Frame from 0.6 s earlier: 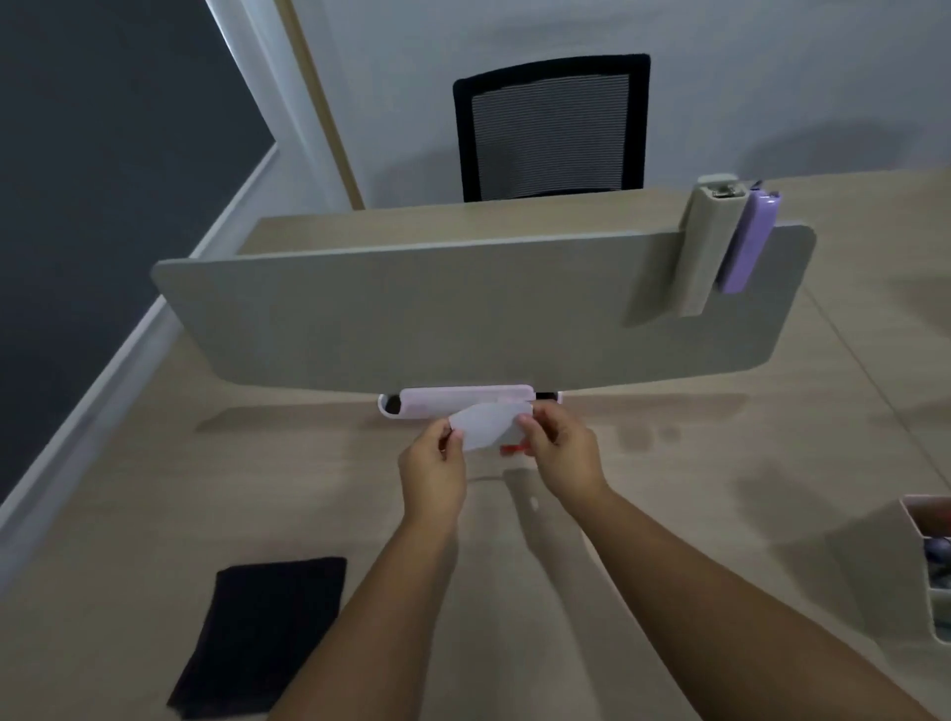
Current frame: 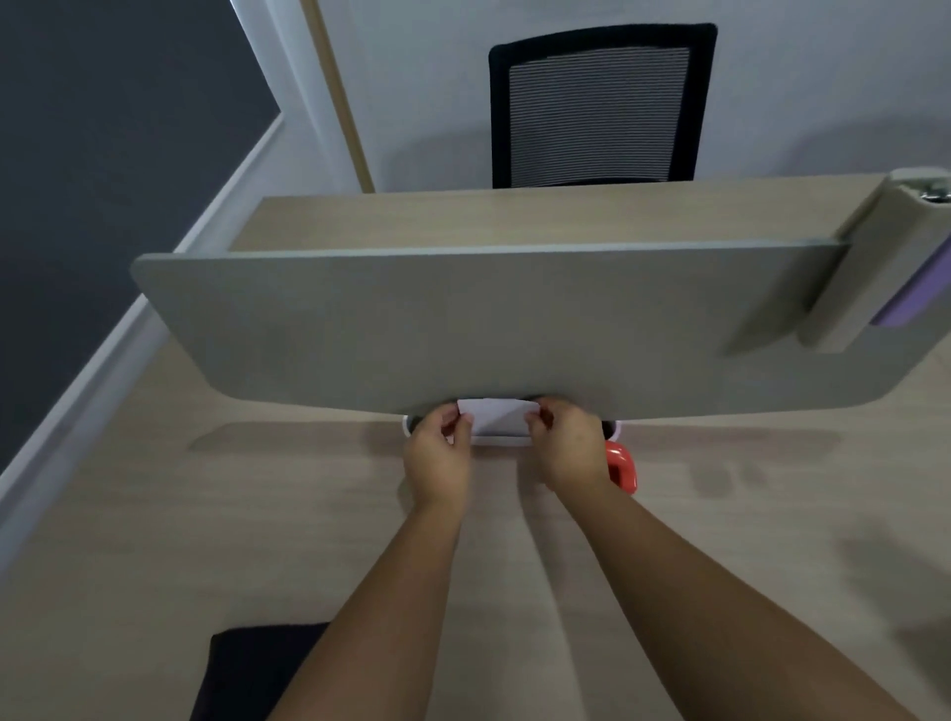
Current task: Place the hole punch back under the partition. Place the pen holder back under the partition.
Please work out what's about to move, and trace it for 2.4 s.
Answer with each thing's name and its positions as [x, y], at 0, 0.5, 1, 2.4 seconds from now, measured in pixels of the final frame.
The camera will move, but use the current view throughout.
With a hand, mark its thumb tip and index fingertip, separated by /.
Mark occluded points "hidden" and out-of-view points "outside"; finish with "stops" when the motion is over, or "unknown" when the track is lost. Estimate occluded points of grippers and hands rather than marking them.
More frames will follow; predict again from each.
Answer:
white pen holder with pens and scissors: outside outside outside [677, 454]
left hand: [464, 417]/[458, 409] [659, 575]/[662, 580] outside [649, 487]/[650, 444]
right hand: [539, 411]/[533, 409] [800, 584]/[785, 563] outside [717, 497]/[694, 462]

